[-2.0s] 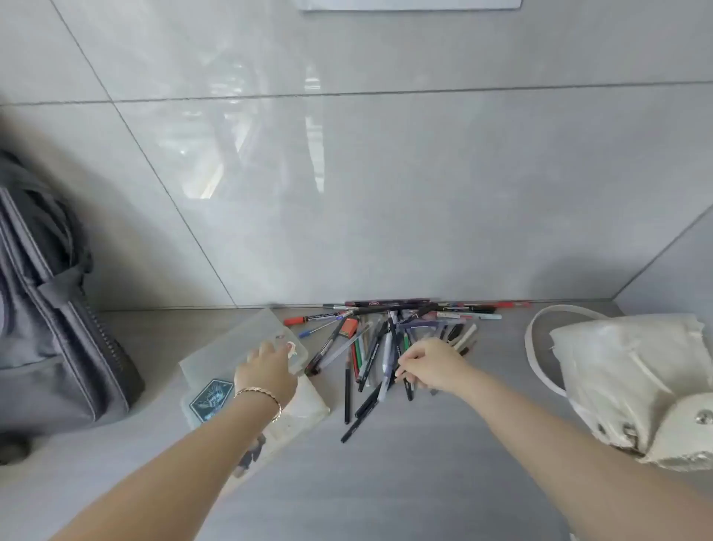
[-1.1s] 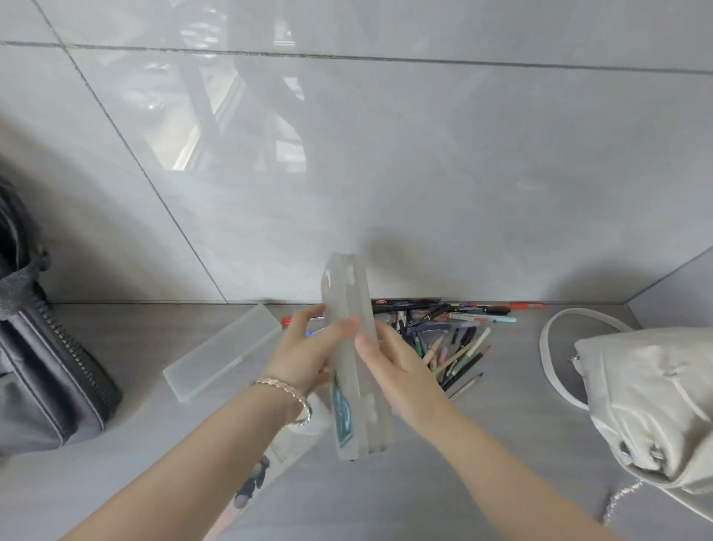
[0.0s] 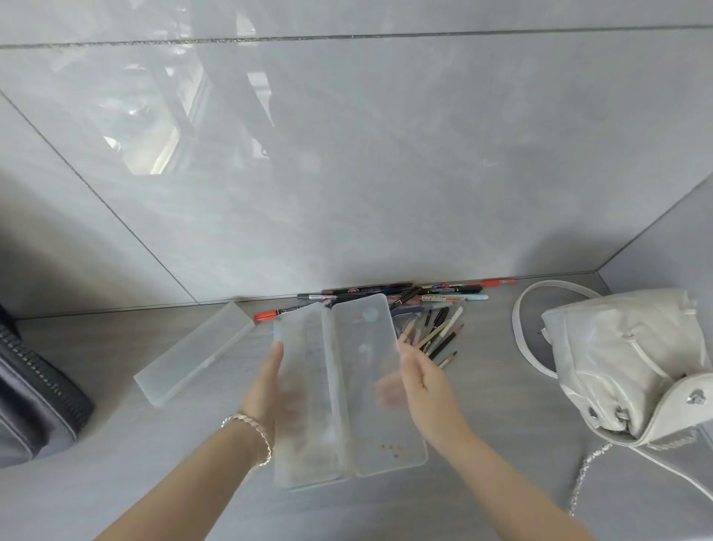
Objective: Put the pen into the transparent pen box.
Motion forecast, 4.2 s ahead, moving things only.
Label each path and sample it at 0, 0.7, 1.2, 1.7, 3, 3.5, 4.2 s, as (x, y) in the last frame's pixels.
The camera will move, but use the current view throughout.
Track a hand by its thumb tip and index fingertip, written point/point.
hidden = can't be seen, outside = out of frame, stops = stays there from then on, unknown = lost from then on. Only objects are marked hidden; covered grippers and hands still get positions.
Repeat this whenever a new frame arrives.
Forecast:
transparent pen box with stickers: (336, 390) (321, 377) (321, 388) (312, 389) (339, 366) (310, 367) (292, 363)
orange and navy pen pair: (410, 328) (402, 336) (400, 335) (444, 322) (334, 367) (311, 376) (293, 372)
pair of black markers: hidden hidden hidden (396, 298) (396, 298) (383, 294) (372, 289)
left hand: (282, 340)/(318, 366) (263, 332)/(289, 360) (259, 343)/(284, 367) (250, 348)/(275, 371) (293, 341)/(310, 354) (263, 334)/(276, 355) (242, 330)/(258, 345)
right hand: (402, 353)/(386, 344) (418, 338)/(411, 342) (402, 321)/(408, 349) (429, 315)/(427, 320) (317, 430)/(320, 394) (390, 293)/(393, 304) (364, 300)/(352, 286)

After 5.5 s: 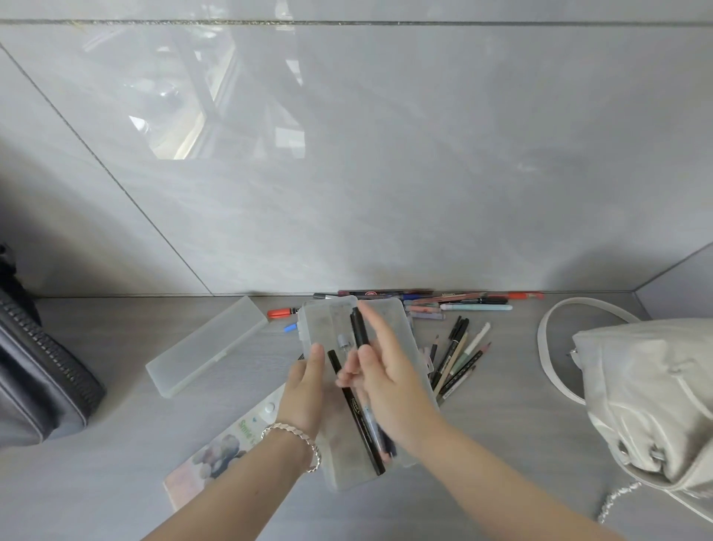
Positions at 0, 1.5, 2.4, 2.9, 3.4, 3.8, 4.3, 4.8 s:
transparent pen box with stickers: (359, 390) (344, 386) (358, 395) (365, 395) (373, 409) (371, 391) (355, 390) (343, 397)
orange and navy pen pair: (371, 413) (345, 400) (356, 405) (355, 404) (355, 402) (354, 401) hidden hidden
pair of black markers: (365, 396) (333, 408) (346, 416) (350, 422) (333, 431) (321, 414) hidden hidden
pair of black markers: (450, 348) (445, 345) (375, 389) (358, 413) (348, 432) (339, 412) hidden hidden
left hand: (326, 334)/(337, 356) (292, 343)/(308, 355) (312, 341)/(328, 357) (319, 337)/(336, 356) (320, 348)/(336, 360) (297, 334)/(321, 354) (336, 344)/(353, 360) (353, 339)/(342, 355)
right hand: (362, 341)/(342, 313) (448, 325)/(454, 342) (347, 359)/(360, 364) (327, 381)/(333, 357) (320, 419)/(349, 367) (435, 348)/(400, 366) (343, 410)/(376, 337) (333, 421)/(337, 377)

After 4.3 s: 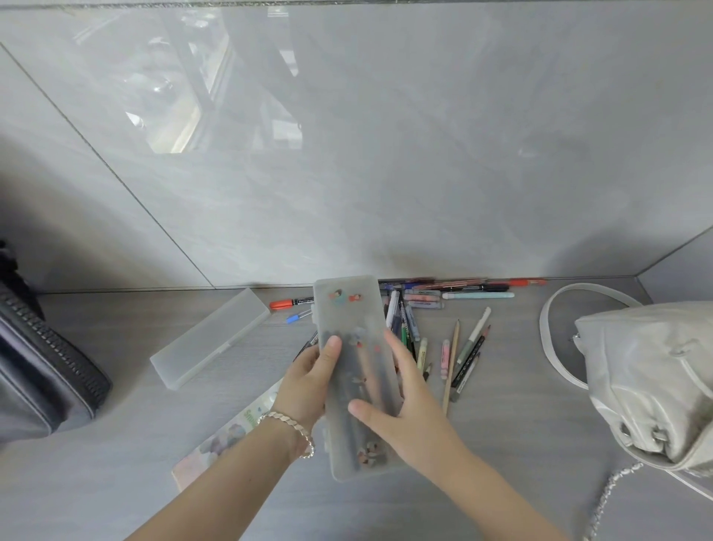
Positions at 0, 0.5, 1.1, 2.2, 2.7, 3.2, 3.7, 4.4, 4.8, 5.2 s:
transparent pen box with stickers: (359, 377) (347, 384) (350, 406) (330, 386) (341, 393) (360, 413) (386, 429) (388, 440) (381, 440) (367, 417)
small pink and yellow tubes: (435, 357) (435, 357) (435, 357) (435, 357) (430, 352) (426, 303) (358, 333) (357, 353) (357, 361) (347, 337)
left hand: (339, 333)/(356, 349) (356, 327)/(345, 344) (344, 344)/(349, 360) (253, 320)/(283, 355) (265, 333)/(271, 357) (292, 341)/(317, 368) (324, 340)/(350, 357) (334, 342)/(350, 378) (336, 348)/(355, 385) (322, 337)/(338, 375)
right hand: (347, 396)/(378, 324) (337, 407)/(341, 365) (342, 394)/(350, 367) (410, 341)/(375, 357) (415, 345)/(423, 343) (424, 281)/(412, 289) (360, 312)/(354, 311) (358, 314)/(346, 320) (350, 350)/(347, 350) (410, 313)/(412, 295)

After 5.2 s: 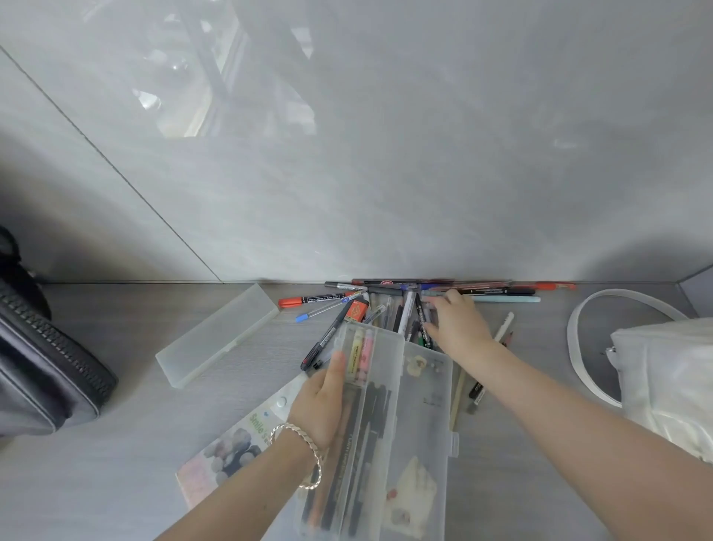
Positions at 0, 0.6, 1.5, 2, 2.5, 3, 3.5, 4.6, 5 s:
transparent pen box with stickers: (379, 435) (368, 435) (395, 435) (380, 389) (368, 379) (365, 371) (355, 373) (356, 385) (364, 377)
small pink and yellow tubes: (361, 355) (334, 353) (351, 352) (334, 321) (323, 312) (321, 305) (308, 318) (292, 340) (300, 333)
bluish pencil lead cases: (439, 303) (440, 304) (377, 451) (345, 445) (347, 436) (342, 422) (361, 425) hidden hidden
pink and green lead cases: (443, 305) (443, 305) (443, 305) (443, 305) (443, 305) (441, 292) (394, 346) (337, 458) (346, 473)
left hand: (333, 345)/(349, 387) (308, 346)/(325, 385) (320, 350)/(348, 375) (314, 321)/(342, 355) (296, 316)/(301, 327) (294, 309)/(296, 321) (285, 327)/(301, 349) (272, 342)/(304, 361) (284, 345)/(323, 361)
right hand: (426, 316)/(429, 296) (449, 309)/(445, 311) (338, 411)/(356, 391) (330, 449)/(329, 416) (401, 331)/(391, 329) (442, 304)/(432, 289) (374, 342)/(413, 373) (335, 438)/(320, 424) (328, 432)/(322, 373)

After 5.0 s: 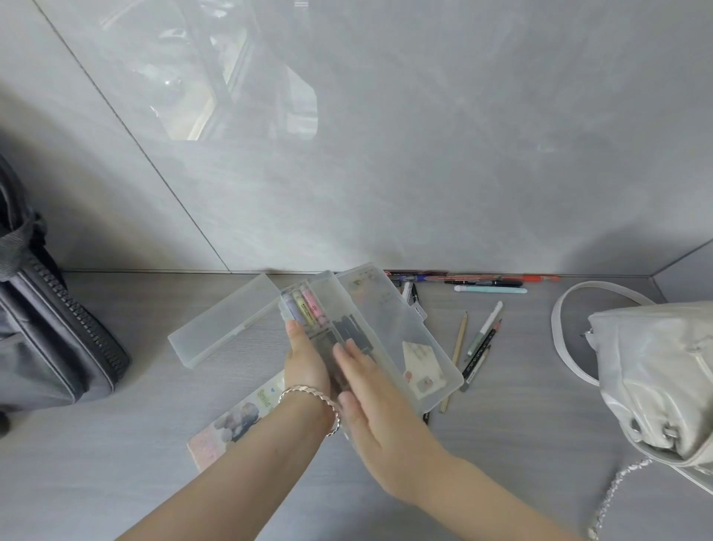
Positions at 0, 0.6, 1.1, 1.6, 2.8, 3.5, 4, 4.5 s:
transparent pen box with stickers: (365, 351) (358, 354) (361, 383) (390, 353) (383, 383) (400, 386) (403, 374) (394, 380)
small pink and yellow tubes: (309, 308) (296, 310) (326, 318) (353, 294) (340, 319) (362, 317) (368, 308) (351, 321)
bluish pencil lead cases: hidden hidden (328, 432) (359, 401) (370, 435) (373, 438) (371, 419) (370, 430)
pink and green lead cases: (354, 411) (354, 420) (315, 431) (349, 393) (357, 438) (360, 437) (362, 411) (359, 425)
red and black pen pair: (482, 280) (482, 280) (482, 280) (473, 280) (387, 376) (399, 410) (399, 386) (392, 394)
light blue pen: (490, 289) (490, 289) (490, 289) (490, 289) (490, 289) (490, 289) (489, 297) (408, 345)
left hand: (293, 320)/(327, 339) (277, 319)/(298, 348) (299, 317)/(307, 344) (326, 295)/(353, 326) (317, 321)/(325, 349) (336, 316)/(363, 348) (347, 302)/(343, 322) (331, 321)/(335, 345)
right hand: (337, 384)/(330, 338) (357, 438)/(346, 405) (479, 318)/(472, 306) (460, 288)/(468, 278) (391, 378)/(365, 367) (378, 357)/(380, 352) (492, 298)/(484, 291) (397, 345)/(400, 338)

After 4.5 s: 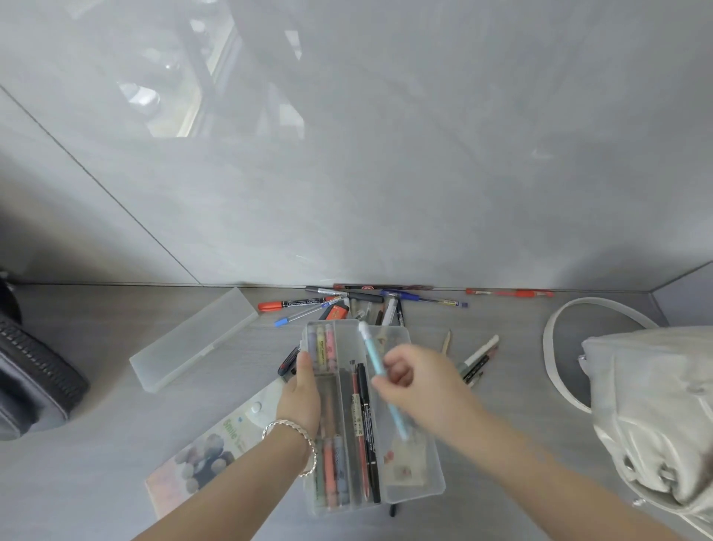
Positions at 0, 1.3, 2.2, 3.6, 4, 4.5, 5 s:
transparent pen box with stickers: (370, 413) (285, 423) (303, 415) (334, 400) (339, 395) (327, 404) (328, 427)
small pink and yellow tubes: (325, 346) (262, 349) (259, 346) (273, 342) (278, 334) hidden hidden
bluish pencil lead cases: (341, 470) (246, 475) (267, 470) (332, 456) (325, 457) hidden hidden
pink and green lead cases: (325, 472) (229, 476) (250, 474) (317, 469) (307, 466) hidden hidden
red and black pen pair: (365, 432) (267, 438) (283, 430) (330, 405) (342, 415) hidden hidden
light blue pen: (382, 379) (258, 432) (272, 426) (314, 404) (320, 413) hidden hidden
orange eraser and blue-capped pen: (325, 312) (306, 312) (301, 301) (304, 392) (305, 392) hidden hidden
left hand: (300, 349)/(308, 370) (224, 348)/(250, 381) (230, 350)/(255, 384) (258, 354)/(308, 363) (259, 347)/(310, 355) (264, 337)/(339, 347) (321, 380)/(329, 375)
right hand: (371, 378)/(375, 369) (316, 303)/(307, 304) (292, 319)/(308, 302) (317, 400)/(324, 373) (396, 348)/(393, 320) (326, 414)/(316, 379) (343, 417)/(337, 400)

